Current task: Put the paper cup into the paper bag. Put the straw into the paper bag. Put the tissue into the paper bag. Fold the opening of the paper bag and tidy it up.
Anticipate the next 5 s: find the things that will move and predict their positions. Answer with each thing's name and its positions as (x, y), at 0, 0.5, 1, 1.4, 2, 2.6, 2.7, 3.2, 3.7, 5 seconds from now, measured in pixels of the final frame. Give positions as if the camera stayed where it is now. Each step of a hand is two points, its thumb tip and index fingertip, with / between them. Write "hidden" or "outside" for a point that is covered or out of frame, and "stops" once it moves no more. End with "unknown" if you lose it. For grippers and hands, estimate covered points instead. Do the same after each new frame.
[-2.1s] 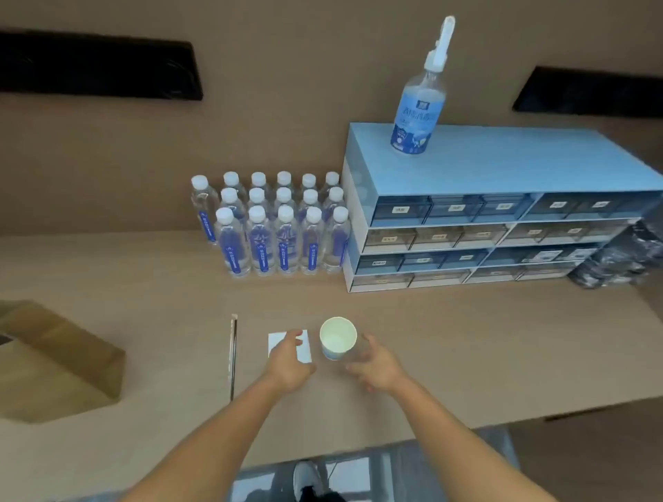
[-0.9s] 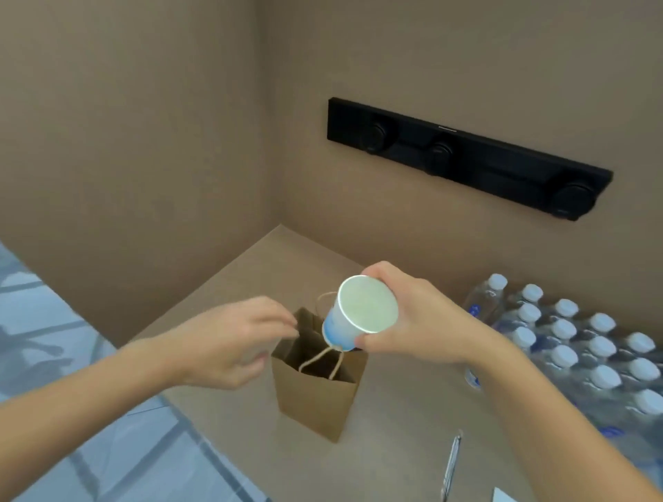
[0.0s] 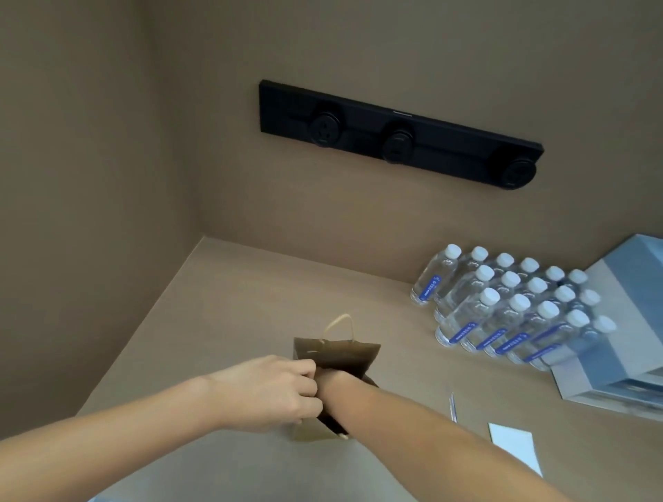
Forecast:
wrapped straw: (454, 411) (454, 411) (440, 455) (423, 395) (332, 375) hidden hidden hidden hidden hidden
white tissue: (516, 448) (516, 448) (516, 448) (516, 448) (516, 448) (497, 452) (461, 455) (352, 363) hidden hidden
brown paper bag: (331, 385) (331, 385) (331, 385) (331, 385) (331, 385) (331, 385) (331, 385) (331, 385) (331, 385) (337, 409)
left hand: (305, 416)/(297, 410) (282, 378)/(290, 371) (330, 409)/(301, 403) (322, 417)/(299, 395) (325, 416)/(299, 393) (345, 409)/(316, 394) (345, 405)/(315, 393) (342, 416)/(357, 400) (314, 417)/(361, 427) (311, 406)/(327, 395)
right hand: (313, 395)/(314, 386) (474, 347)/(464, 350) (437, 447)/(442, 452) (421, 401)/(431, 406) (386, 351)/(371, 337) (481, 473)/(483, 455) (457, 478)/(447, 469) (358, 362)/(342, 365) (360, 399)/(363, 400) (366, 420)/(364, 397)

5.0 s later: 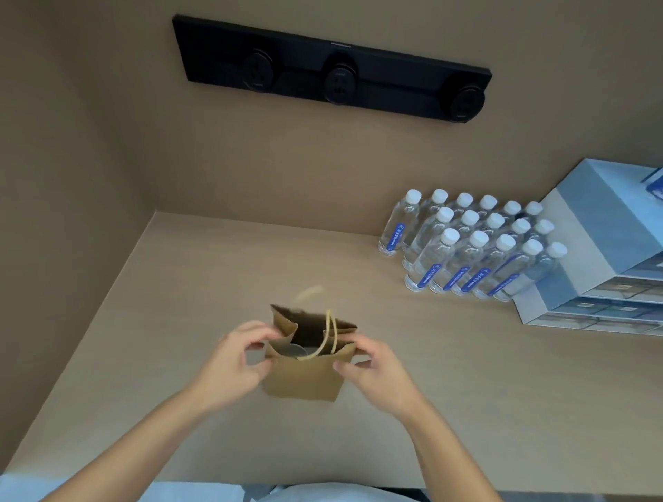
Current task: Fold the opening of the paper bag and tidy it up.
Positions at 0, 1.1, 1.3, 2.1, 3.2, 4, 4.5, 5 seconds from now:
brown paper bag: (308, 360) (313, 369) (318, 369) (321, 369) (323, 376) (328, 385) (341, 382) (340, 272)
left hand: (278, 360)/(291, 346) (300, 368)/(297, 351) (303, 366)/(303, 358) (302, 356)/(301, 349) (287, 371)/(311, 352) (313, 367)/(313, 358) (336, 365)/(330, 352) (324, 253)/(324, 244)
right hand: (333, 365)/(327, 344) (329, 378)/(328, 366) (336, 372)/(337, 363) (345, 355)/(358, 342) (349, 358)/(345, 352) (342, 363)/(348, 360) (367, 357)/(371, 357) (369, 242)/(367, 242)

